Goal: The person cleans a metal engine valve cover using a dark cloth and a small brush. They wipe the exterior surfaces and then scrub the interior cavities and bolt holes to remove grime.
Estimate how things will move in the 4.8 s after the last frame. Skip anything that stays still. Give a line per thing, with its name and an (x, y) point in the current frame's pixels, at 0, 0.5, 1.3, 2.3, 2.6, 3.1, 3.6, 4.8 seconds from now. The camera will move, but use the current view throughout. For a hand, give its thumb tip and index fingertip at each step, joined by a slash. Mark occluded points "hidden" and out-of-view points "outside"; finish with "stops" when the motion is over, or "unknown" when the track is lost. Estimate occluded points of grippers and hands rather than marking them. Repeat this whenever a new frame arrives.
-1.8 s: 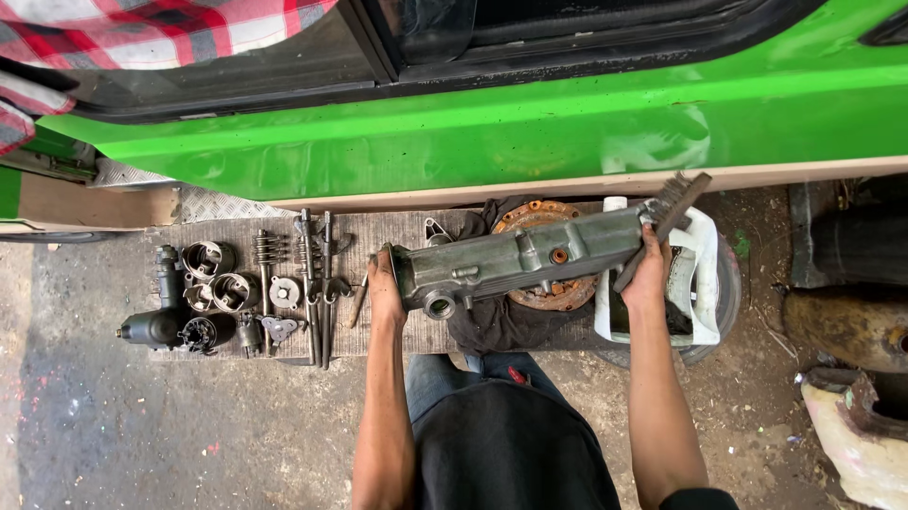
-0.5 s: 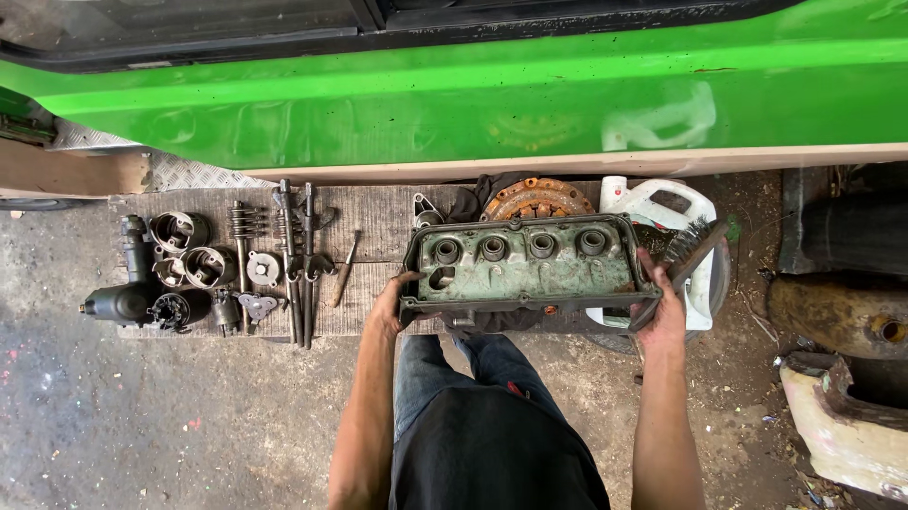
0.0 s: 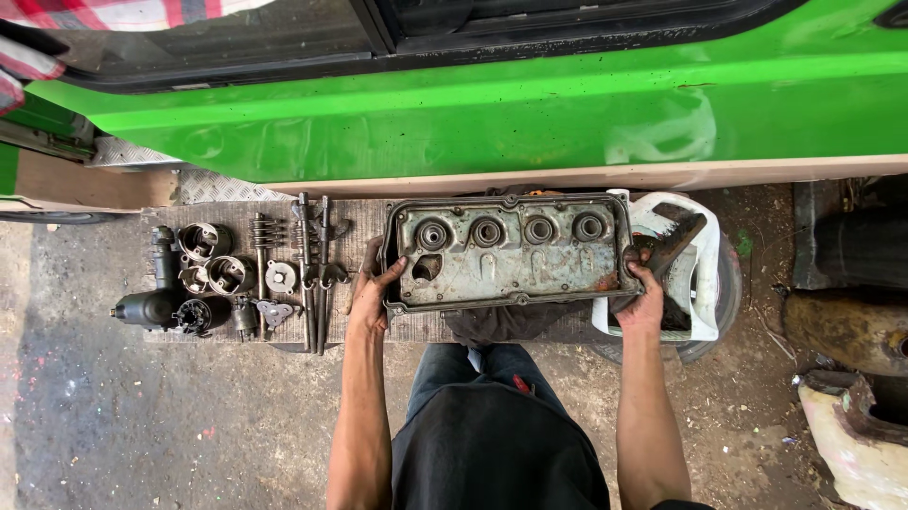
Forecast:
metal engine valve cover: (508, 252) (469, 241) (468, 238) (496, 244) (498, 244) (488, 241) (519, 241) (536, 227)
large wire brush: (667, 255) (636, 236) (523, 224) (523, 219) (599, 215) (592, 225) (657, 226) (674, 203)
left hand: (405, 264)/(390, 236) (360, 247)/(349, 219) (398, 232)/(377, 197) (452, 236)/(422, 199) (441, 240)/(412, 204) (397, 243)/(379, 219) (402, 236)/(398, 219) (431, 233)/(421, 218)
right hand: (633, 268)/(645, 259) (598, 249)/(609, 236) (506, 262)/(506, 246) (521, 248)/(529, 236) (566, 239)/(580, 243) (576, 229)/(581, 226) (640, 223)/(636, 228) (652, 210)/(658, 210)

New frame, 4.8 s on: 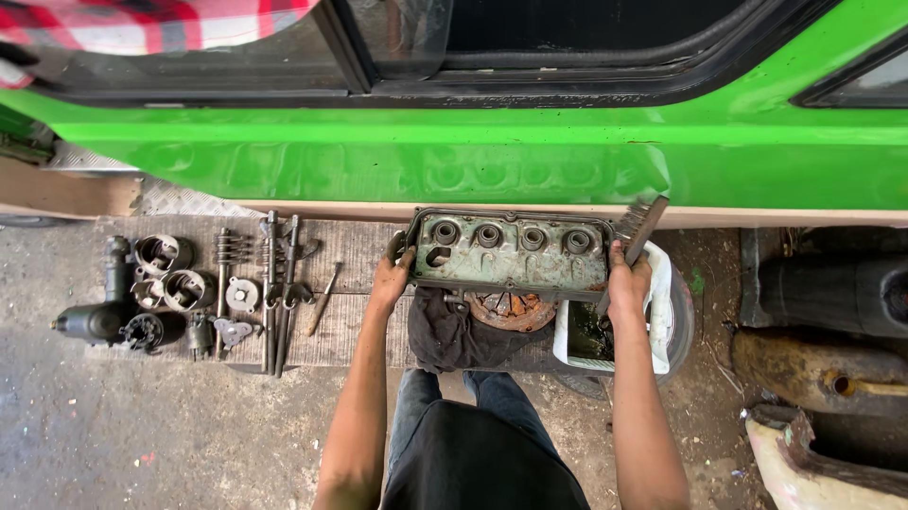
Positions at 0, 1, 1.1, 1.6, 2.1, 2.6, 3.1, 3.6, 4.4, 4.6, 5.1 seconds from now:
metal engine valve cover: (511, 252) (489, 245) stops
large wire brush: (637, 244) (395, 271) (396, 266) (382, 264) (327, 274) stops
dark cloth: (468, 337) (468, 337) (468, 337) (468, 337) (468, 337) (440, 336) (439, 335) (422, 321) (393, 309) (408, 323) (411, 316)
left hand: (412, 248)/(403, 233) (304, 286)/(305, 279) (308, 282)/(308, 274) (343, 278)/(341, 265) (364, 286)/(367, 277) (410, 304)/(414, 303) (404, 322)/(400, 304) (372, 313)/(374, 287) (315, 272)/(340, 269) (338, 305)/(316, 265) (401, 292)/(415, 271)
right hand: (616, 246)/(621, 246) (364, 289)/(380, 288) (365, 281)/(384, 275) (370, 279)/(384, 263) (435, 310)/(458, 316) (485, 340)/(479, 340) (459, 332)/(488, 317) (430, 334)/(458, 315) (482, 336)/(478, 319) (467, 325)/(462, 307) (419, 331)/(437, 306)

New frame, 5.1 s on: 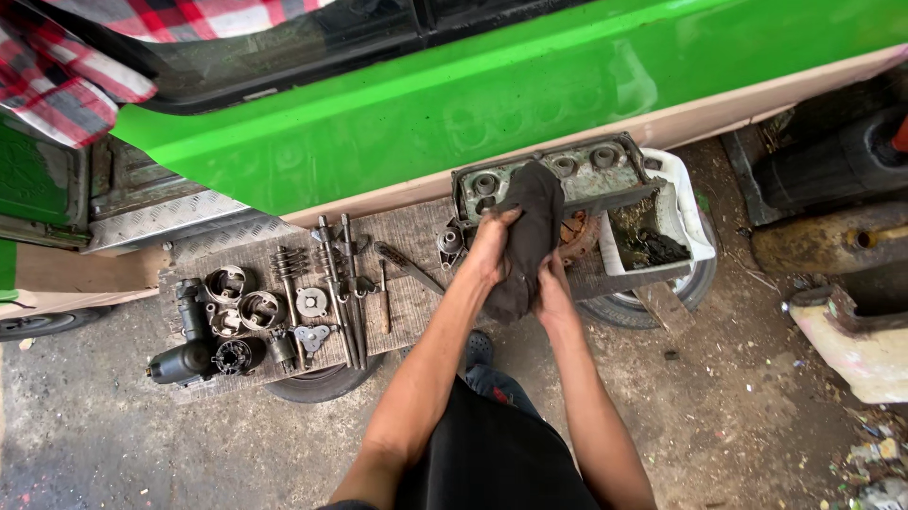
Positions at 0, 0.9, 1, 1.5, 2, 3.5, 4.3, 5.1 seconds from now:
dark cloth: (525, 238) (500, 258) (504, 241) (554, 229) (484, 252) (553, 247) (511, 273) (502, 271)
left hand: (517, 211)/(516, 197) (476, 201)/(506, 195) (474, 205)/(505, 201) (422, 188)/(474, 161) (448, 196)/(462, 164) (473, 201)/(500, 163) (501, 273)/(499, 273) (513, 260)/(494, 225)
right hand: (544, 240)/(546, 221) (506, 223)/(518, 217) (512, 216)/(525, 207) (577, 222)/(573, 188) (493, 227)/(508, 208) (594, 216)/(580, 197) (547, 244)/(539, 245) (528, 254)/(525, 249)

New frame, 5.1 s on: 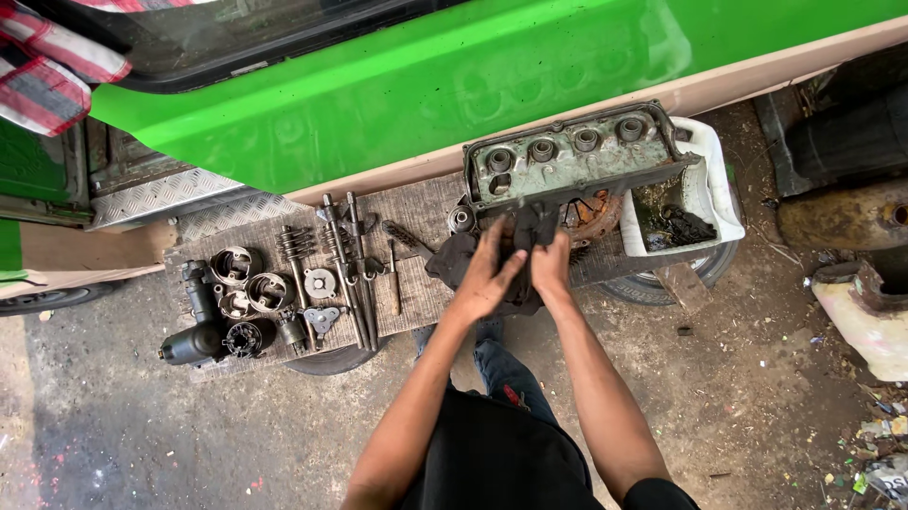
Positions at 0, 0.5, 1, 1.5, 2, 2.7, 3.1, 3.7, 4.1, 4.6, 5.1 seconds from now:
dark cloth: (511, 258) (521, 260) (541, 282) (540, 256) (521, 245) (497, 237) (497, 237) (497, 237) (510, 252) (507, 242) (497, 236)
small brush with wooden handle: (394, 276) (394, 276) (394, 276) (394, 276) (394, 276) (394, 276) (398, 266) (472, 241) (531, 237) (539, 213) (509, 229)
left hand: (523, 250)/(503, 211) (492, 213)/(491, 216) (527, 227)/(522, 219) (452, 229)/(502, 219) (423, 266)/(442, 257) (353, 269)/(366, 265) (350, 267)/(363, 263) (436, 238)/(443, 231) (496, 228)/(486, 222) (472, 200)/(479, 186) (488, 199)/(481, 190)
right hand: (538, 236)/(535, 230) (532, 253)/(539, 219) (556, 221)/(554, 238) (570, 200)/(565, 207) (513, 251)/(512, 211) (392, 288)/(398, 271) (394, 284)/(403, 275) (475, 266)/(480, 253) (534, 265)/(538, 254) (552, 252)/(549, 236) (508, 239)/(518, 232)

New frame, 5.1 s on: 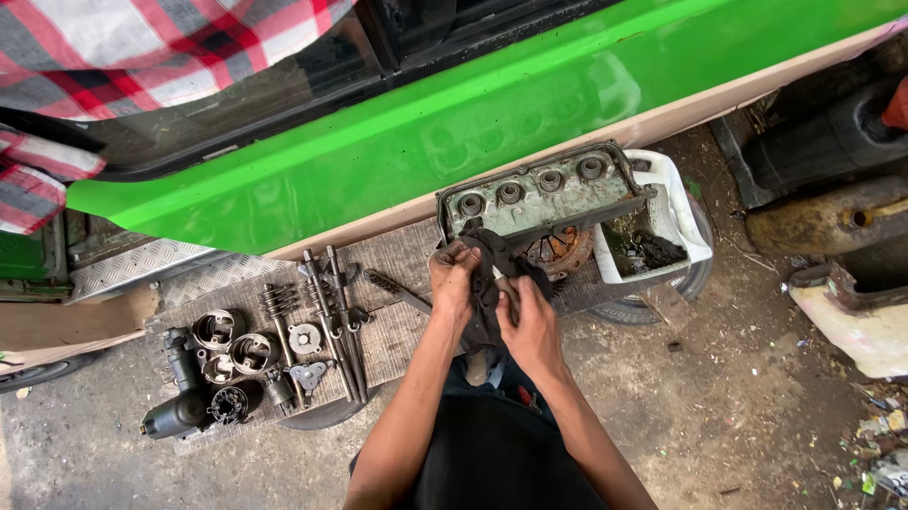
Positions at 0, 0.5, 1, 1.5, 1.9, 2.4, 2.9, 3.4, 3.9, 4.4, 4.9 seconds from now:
dark cloth: (491, 288) (494, 287) (512, 271) (517, 284) (507, 280) (512, 275) (498, 268) (514, 266) (512, 274) (510, 279) (493, 276)
small brush with wooden handle: (502, 285) (517, 277) (577, 237) (540, 256) (526, 255) (539, 240) (530, 239) (537, 231) (521, 242) (527, 240) (536, 256)
left hand: (478, 253)/(470, 245) (484, 235)/(481, 241) (468, 219)/(463, 206) (493, 228)/(490, 220) (464, 226)/(455, 214) (499, 215)/(492, 206) (464, 195)/(462, 195) (505, 195)/(496, 196) (489, 210)/(481, 208) (490, 215)/(474, 203) (413, 215)/(398, 221)
right hand: (503, 295)/(511, 287) (524, 287)/(532, 277) (592, 248)/(596, 239) (555, 267)/(559, 253) (549, 261)/(549, 265) (564, 239)/(547, 250) (555, 239)/(543, 247) (550, 239)/(554, 216) (531, 250)/(537, 235) (546, 250)/(552, 240) (551, 271)/(556, 267)

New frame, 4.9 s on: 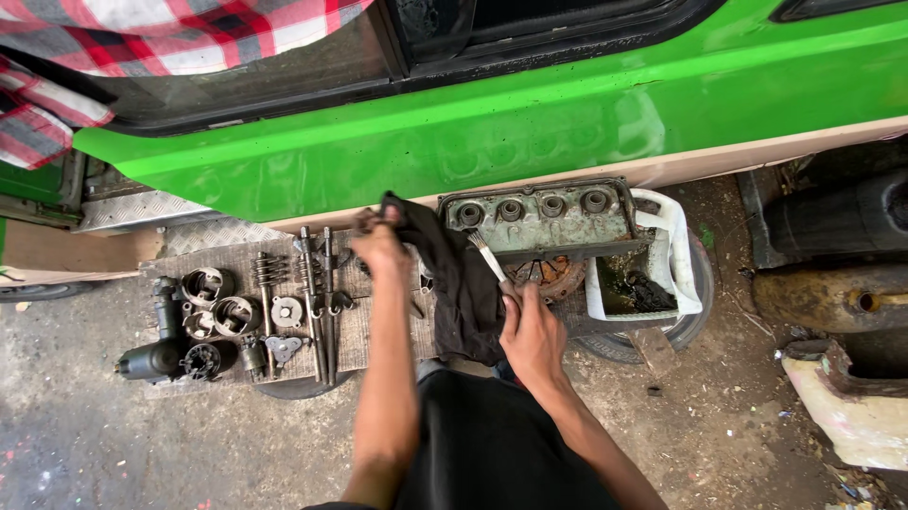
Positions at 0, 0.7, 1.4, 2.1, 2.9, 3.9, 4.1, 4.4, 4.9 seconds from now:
metal engine valve cover: (539, 221) (539, 221) (539, 221) (534, 220) (550, 234) (524, 243) stops
dark cloth: (460, 286) (437, 314) (431, 301) (428, 309) stops
small brush with wooden handle: (501, 276) (484, 266) (470, 259) (667, 198) (665, 217) (610, 243) (541, 258) (522, 285) (525, 273)
left hand: (389, 210)/(373, 213) (367, 295)/(361, 273) (397, 271)/(385, 253) (441, 224)/(423, 219) (463, 254)/(445, 235) (450, 269)/(423, 255) (457, 258)/(428, 239) (447, 243)/(429, 232) (446, 239)/(428, 229)
right hand: (508, 294)/(514, 292) (487, 282)/(499, 275) (470, 281)/(481, 266) (633, 227)/(647, 204) (654, 246)/(652, 224) (606, 265)/(611, 229) (541, 290)/(545, 253) (529, 303)/(528, 286) (524, 300)/(522, 286)

